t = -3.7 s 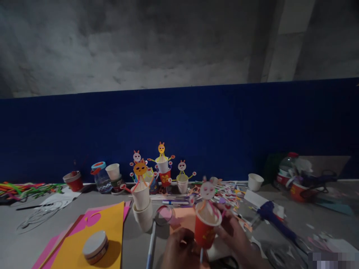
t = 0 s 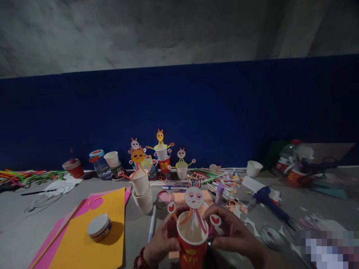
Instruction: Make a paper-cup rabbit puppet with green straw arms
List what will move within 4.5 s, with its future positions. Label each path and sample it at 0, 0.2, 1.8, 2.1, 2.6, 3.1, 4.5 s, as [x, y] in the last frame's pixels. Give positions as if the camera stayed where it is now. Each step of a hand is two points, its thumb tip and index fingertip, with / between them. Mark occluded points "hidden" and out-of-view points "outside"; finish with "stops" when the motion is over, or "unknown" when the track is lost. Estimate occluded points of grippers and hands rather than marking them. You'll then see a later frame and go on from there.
red paper-cup rabbit puppet: [193, 238] [190, 225] hidden [180, 159] stops
white paper cup: [214, 225] [214, 225] [214, 225] [214, 225] [214, 225] [214, 225] [205, 253]
left hand: [179, 251]/[189, 210] [181, 239]/[183, 202] [176, 209]/[182, 205] [176, 209]/[183, 206] [177, 209]/[184, 207] [188, 219]/[193, 208] [204, 266]/[199, 229]
right hand: [211, 248]/[205, 224] [202, 246]/[199, 203] unknown

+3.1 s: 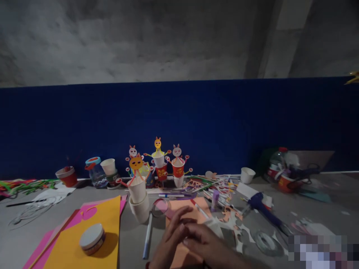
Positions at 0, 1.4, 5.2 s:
white paper cup: [214, 228] [201, 255] [166, 209]
left hand: [185, 224]/[189, 214] outside/[196, 234] [166, 211]/[161, 192]
right hand: [183, 233]/[182, 237] [221, 265]/[222, 234] [228, 186]/[228, 187]

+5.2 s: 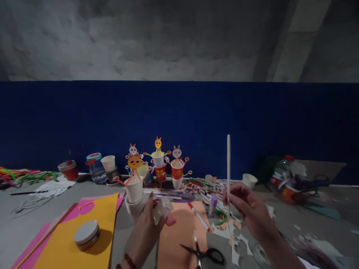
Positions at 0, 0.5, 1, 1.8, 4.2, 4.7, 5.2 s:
white paper cup: [162, 211] [154, 228] [155, 227] stops
white straw: [228, 178] [224, 201] [202, 217] [186, 243] hidden hidden [175, 216]
green straws: hidden hidden hidden hidden [199, 179] [204, 170] [208, 198]
left hand: [162, 213]/[158, 193] [149, 237]/[154, 218] unknown
right hand: [227, 194]/[227, 195] [235, 225]/[231, 227] [220, 242]/[217, 250] [220, 261]/[217, 265] [202, 179]/[203, 176] [205, 172]/[205, 171] [206, 201]/[211, 207]

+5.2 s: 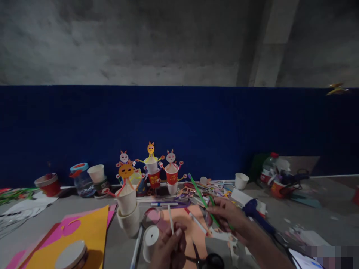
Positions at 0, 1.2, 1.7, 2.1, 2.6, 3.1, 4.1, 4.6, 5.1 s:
white straw: [172, 226] outside [153, 253] [168, 252] [185, 251] outside [148, 262] outside outside
green straws: [204, 202] outside outside [206, 255] outside outside outside outside outside
left hand: [180, 229]/[182, 228] [174, 235]/[175, 235] [160, 242]/[167, 250] unknown

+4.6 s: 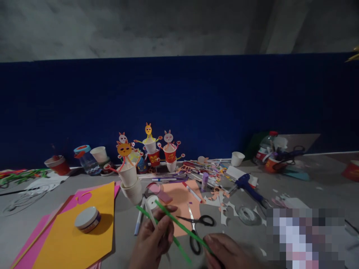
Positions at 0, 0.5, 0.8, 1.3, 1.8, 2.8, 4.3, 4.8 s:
white straw: [155, 226] [158, 226] [177, 230] [182, 231] [178, 232] [179, 237] [184, 228] [183, 205]
green straws: [177, 230] [177, 234] [186, 237] [190, 241] [193, 241] [191, 245] [185, 235] [183, 209]
left hand: [171, 212]/[174, 210] [174, 215]/[176, 221] [192, 234]/[191, 241] [195, 231]/[203, 256] [189, 229]/[197, 241] [195, 239]/[199, 247] [190, 219]/[191, 217] unknown

